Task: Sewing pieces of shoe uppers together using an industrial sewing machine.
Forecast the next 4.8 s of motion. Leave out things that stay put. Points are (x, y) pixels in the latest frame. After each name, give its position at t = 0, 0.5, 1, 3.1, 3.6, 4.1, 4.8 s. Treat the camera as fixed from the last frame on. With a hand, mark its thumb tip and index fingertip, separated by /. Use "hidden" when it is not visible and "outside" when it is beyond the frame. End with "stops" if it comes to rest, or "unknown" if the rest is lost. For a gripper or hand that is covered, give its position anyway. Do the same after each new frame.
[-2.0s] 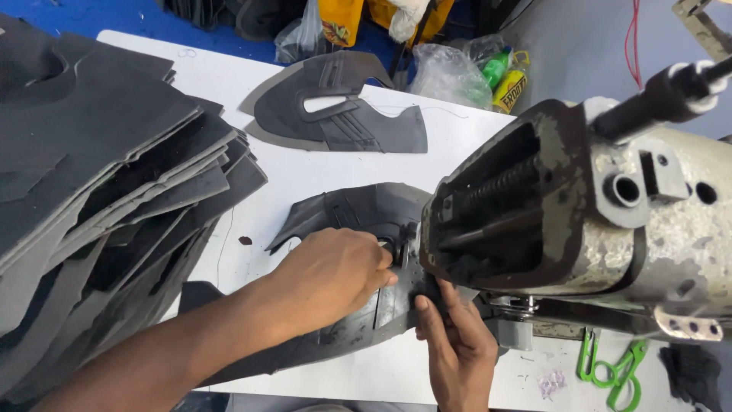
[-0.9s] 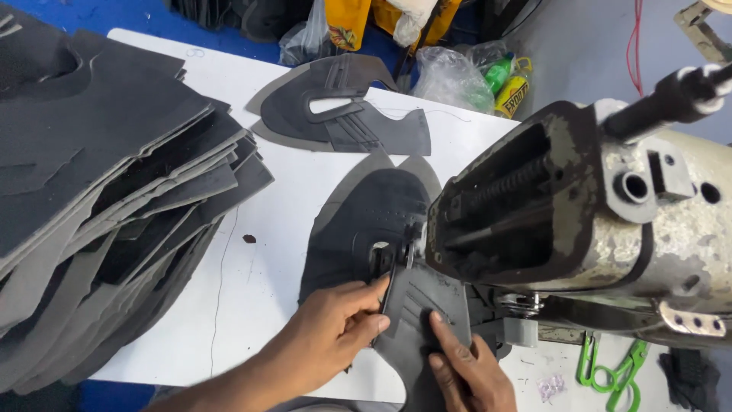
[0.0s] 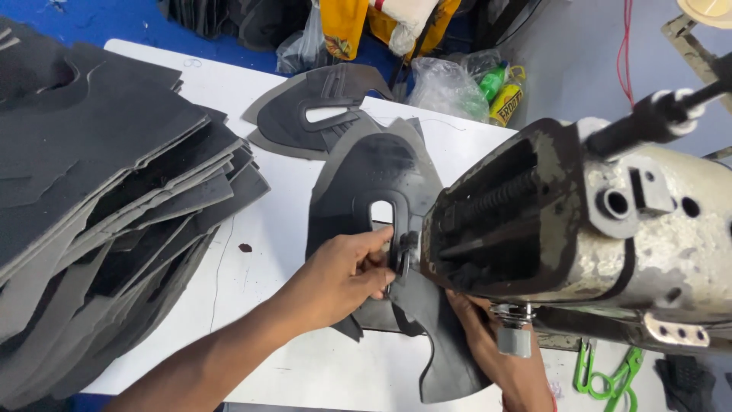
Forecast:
dark grey shoe upper: (389, 229) (381, 223) (372, 216) (391, 201) stops
dark grey shoe upper: hidden hidden hidden (382, 365) (383, 313) (382, 320) (377, 324)
black U-shaped eyelet strip: hidden hidden hidden hidden hidden (561, 375) (411, 343)
left hand: (395, 274)/(402, 243) (394, 263)/(399, 240) (383, 250)/(385, 231) (343, 397)/(350, 346) (364, 283)/(368, 267) (362, 370)/(381, 341) (372, 373)/(377, 349)
right hand: (457, 298)/(458, 291) (460, 295)/(457, 282) (427, 302)/(430, 298) (477, 382)/(518, 356) (478, 297)/(485, 288) (509, 377)/(521, 353) (401, 389)/(383, 345)

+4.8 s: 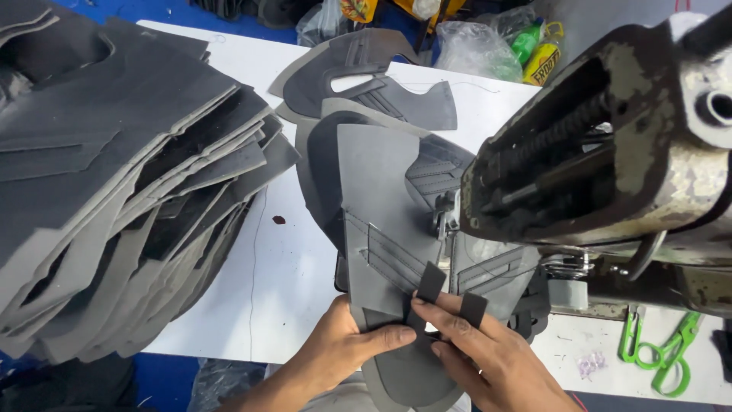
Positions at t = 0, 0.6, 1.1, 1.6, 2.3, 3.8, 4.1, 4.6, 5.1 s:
dark grey shoe upper: (421, 166) (421, 166) (421, 166) (421, 166) (421, 166) hidden (389, 25) hidden hidden
dark grey shoe upper: (412, 286) (420, 290) (419, 293) (421, 286) (408, 274) (423, 259) (420, 263) (416, 252) (412, 232)
black U-shaped eyelet strip: (448, 303) (436, 313) (434, 316) (437, 307) (430, 280) (436, 259) (429, 263) (432, 262) (431, 240)
left hand: (409, 333)/(413, 312) (413, 333)/(412, 308) (411, 330)/(412, 312) (414, 320)/(413, 305) (412, 316)/(414, 298) (428, 287)/(424, 263) (423, 288)/(412, 259) (425, 288)/(426, 269) (426, 267)/(431, 254)
right hand: (439, 349)/(420, 305) (483, 347)/(496, 323) (455, 345)/(470, 327) (501, 331)/(529, 328) (428, 283)/(429, 265) (453, 110)/(469, 94) (429, 1)/outside (473, 274)/(447, 241) (476, 278)/(435, 241)

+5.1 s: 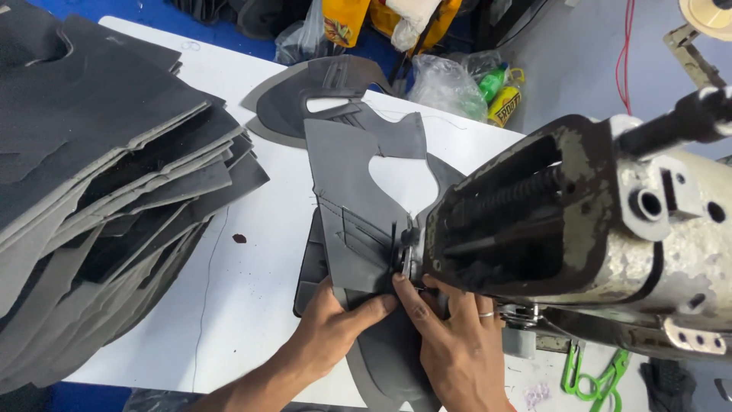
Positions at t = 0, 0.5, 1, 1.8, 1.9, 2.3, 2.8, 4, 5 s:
dark grey shoe upper: (377, 263) (384, 247) (389, 238) (397, 265) (393, 265) (391, 266) (393, 287) (380, 288) (382, 266)
black U-shaped eyelet strip: (396, 272) (399, 250) (407, 243) (411, 265) (407, 267) (405, 265) (409, 262) (396, 270) (400, 232)
left hand: (389, 300)/(394, 286) (394, 287)/(370, 260) (388, 263)/(359, 208) (399, 221)/(404, 198) (343, 213)/(374, 212) (391, 303)/(393, 296) (397, 262)/(387, 228) (391, 303)/(382, 243) (386, 258)/(374, 195)
right hand: (436, 313)/(398, 276) (416, 303)/(423, 279) (413, 294)/(422, 277) (416, 298)/(432, 271) (422, 304)/(440, 282) (420, 302)/(419, 279) (420, 301)/(421, 274) (403, 319)/(412, 291) (405, 286)/(409, 271)

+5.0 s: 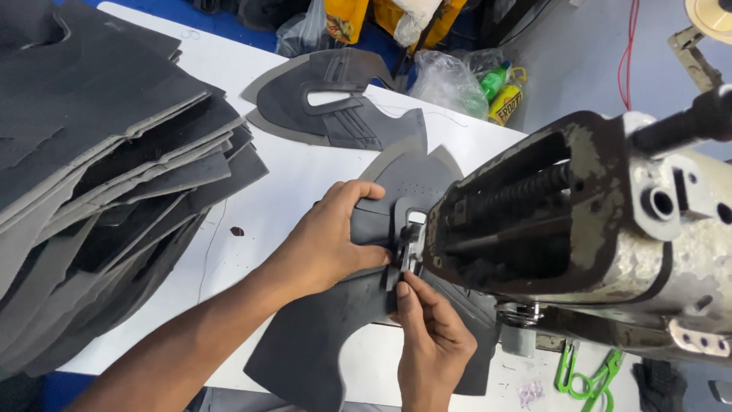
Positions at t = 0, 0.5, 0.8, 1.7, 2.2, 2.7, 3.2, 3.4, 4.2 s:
dark grey shoe upper: (383, 269) (380, 259) (364, 253) (366, 268) (370, 280) (389, 317) (392, 314) (383, 309) (379, 284)
black U-shaped eyelet strip: (403, 235) (392, 224) (359, 226) (388, 242) (389, 251) (390, 288) (404, 279) (401, 274) (400, 251)
left hand: (388, 262)/(377, 196) (375, 245)/(366, 209) (345, 310)/(340, 280) (378, 259)/(390, 239) (381, 271)/(378, 256) (393, 310)/(389, 276) (411, 299)/(410, 247) (414, 288)/(408, 239) (378, 300)/(382, 289)
right hand: (406, 289)/(410, 274) (409, 309)/(421, 277) (419, 327)/(428, 289) (435, 317)/(432, 283) (469, 312)/(476, 295) (393, 351)/(443, 295) (417, 325)/(448, 282) (413, 328)/(444, 281) (397, 329)/(442, 280)

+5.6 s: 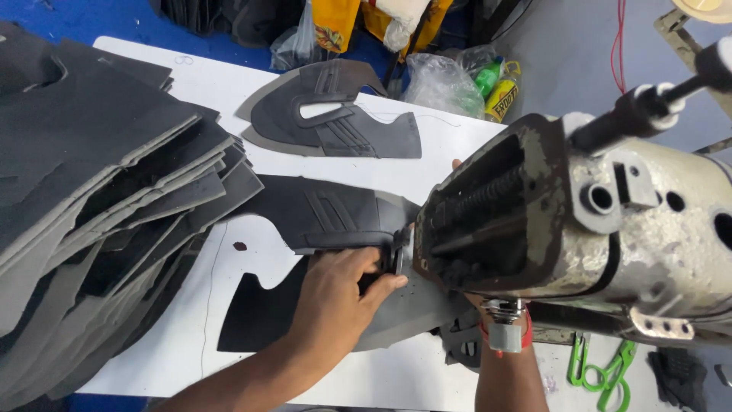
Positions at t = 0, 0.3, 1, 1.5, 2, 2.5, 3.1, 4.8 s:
dark grey shoe upper: (355, 257) (343, 263) (344, 293) (377, 292) (378, 278) (382, 256) (384, 234) (395, 228)
black U-shaped eyelet strip: (360, 243) (356, 246) (381, 247) (383, 271) (384, 266) (388, 238) (388, 217) (378, 239)
left hand: (404, 283)/(380, 271) (388, 294)/(362, 290) (390, 288)/(358, 290) (389, 303)/(384, 289) (381, 333)/(390, 282) (391, 295)/(399, 261) (388, 272)/(400, 237) unknown
right hand: (468, 282)/(473, 266) (446, 288)/(457, 270) (419, 302)/(421, 304) (406, 386)/(428, 333) (428, 350)/(432, 301) (439, 302)/(446, 288) (454, 293)/(442, 275) unknown

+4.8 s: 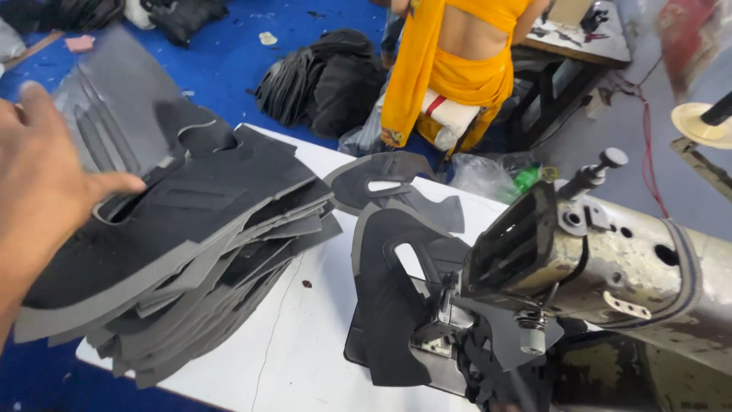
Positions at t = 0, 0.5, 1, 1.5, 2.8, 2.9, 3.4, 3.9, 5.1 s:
dark grey shoe upper: hidden (257, 277) (427, 347) (417, 322) (415, 320) (417, 321) (418, 324) (416, 321) (411, 302)
black U-shaped eyelet strip: hidden hidden hidden hidden (433, 336) (431, 342) (430, 348) (430, 341) (428, 308)

